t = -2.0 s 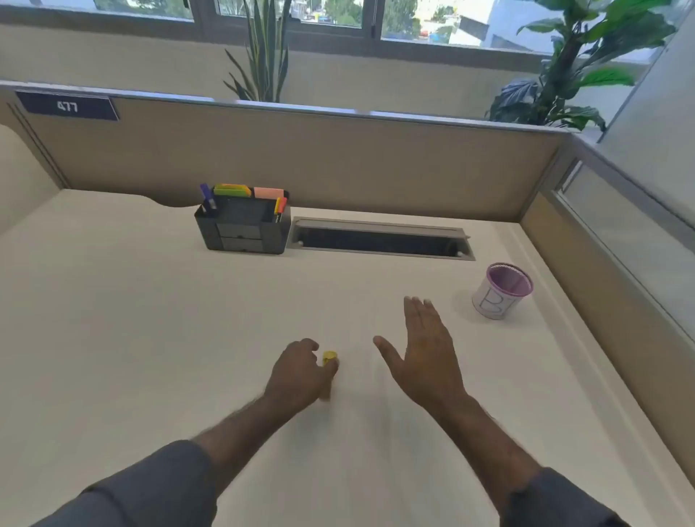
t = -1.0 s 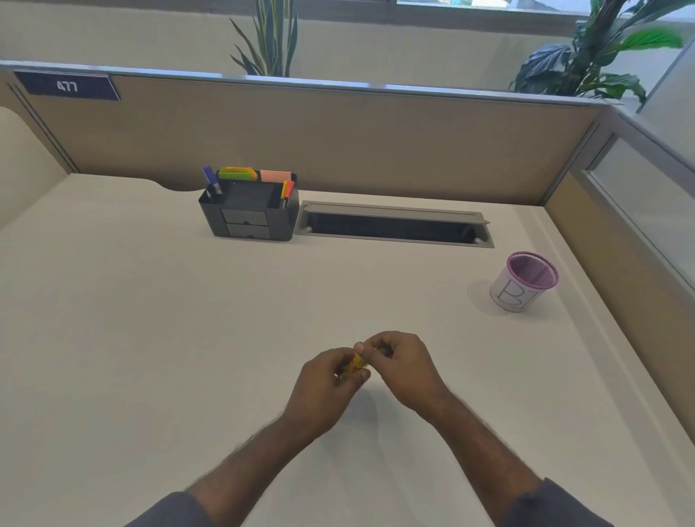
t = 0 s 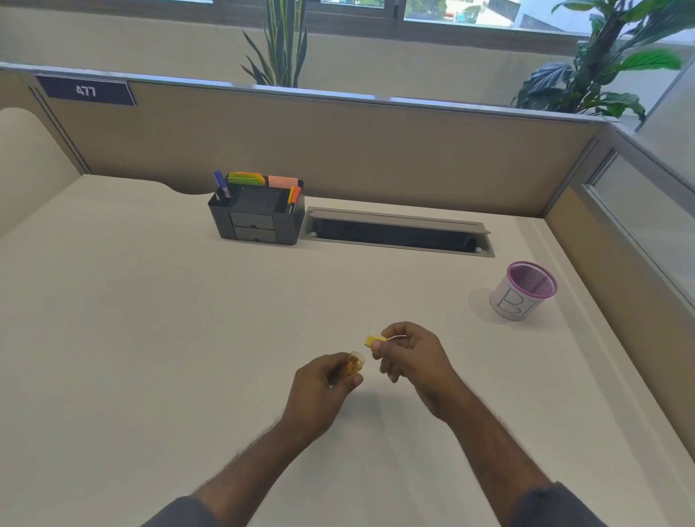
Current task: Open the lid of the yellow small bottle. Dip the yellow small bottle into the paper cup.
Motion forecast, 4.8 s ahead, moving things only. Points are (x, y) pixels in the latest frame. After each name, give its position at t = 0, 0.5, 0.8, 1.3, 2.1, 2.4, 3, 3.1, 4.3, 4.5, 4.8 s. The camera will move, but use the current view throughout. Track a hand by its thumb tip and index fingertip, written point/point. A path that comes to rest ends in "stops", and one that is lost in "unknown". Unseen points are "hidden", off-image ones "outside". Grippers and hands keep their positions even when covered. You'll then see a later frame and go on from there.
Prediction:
small translucent yellow bottle: (352, 366) (343, 361) (333, 363) (334, 348) (324, 355) (333, 351) (452, 317) (471, 312) (554, 284) (545, 286) (546, 285)
yellow bottle cap: (372, 341) (370, 365) (341, 370) (341, 370) (349, 383) stops
left hand: (359, 376)/(362, 361) (353, 370)/(351, 353) (341, 370)/(338, 356) (341, 355)/(339, 338) (332, 364)/(331, 349) (342, 359)/(340, 344) (451, 316)/(432, 298) (444, 315)/(422, 295) (433, 340)/(406, 307) stops
right hand: (373, 344)/(379, 341) (373, 372)/(371, 364) (367, 383)/(363, 370) (353, 369)/(353, 349) (342, 392)/(352, 380) (359, 384)/(369, 361) (445, 333)/(450, 318) (466, 326)/(474, 309) (548, 283)/(549, 278) (542, 282)/(547, 281) (542, 281)/(547, 280)

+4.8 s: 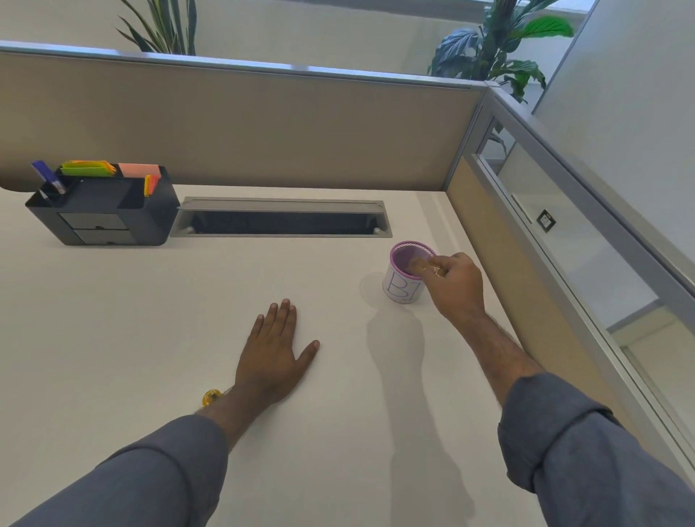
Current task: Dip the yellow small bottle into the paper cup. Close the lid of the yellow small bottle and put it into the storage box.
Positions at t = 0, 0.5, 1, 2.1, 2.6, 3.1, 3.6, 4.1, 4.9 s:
small translucent yellow bottle: (424, 266) (420, 264) (425, 255) (315, 281) (208, 308) (133, 316) (115, 310) (116, 307) (72, 250)
yellow bottle cap: (212, 398) (212, 398) (212, 398) (212, 387) (157, 307) (96, 290) (83, 299) (74, 295) (48, 239)
left hand: (313, 339)/(289, 304) (312, 339)/(289, 304) (312, 340)/(289, 305) (219, 393)/(220, 375) (143, 298)/(157, 294) (76, 292)/(95, 284) (67, 306)/(85, 294) (61, 303)/(87, 277) (46, 243)/(42, 219)
right hand: (420, 262)/(427, 260) (430, 272)/(428, 257) (426, 261)/(431, 252) (313, 302)/(310, 292) (210, 329)/(217, 317) (146, 332)/(151, 312) (130, 313)/(129, 301) (129, 310)/(127, 300) (79, 254)/(82, 238)

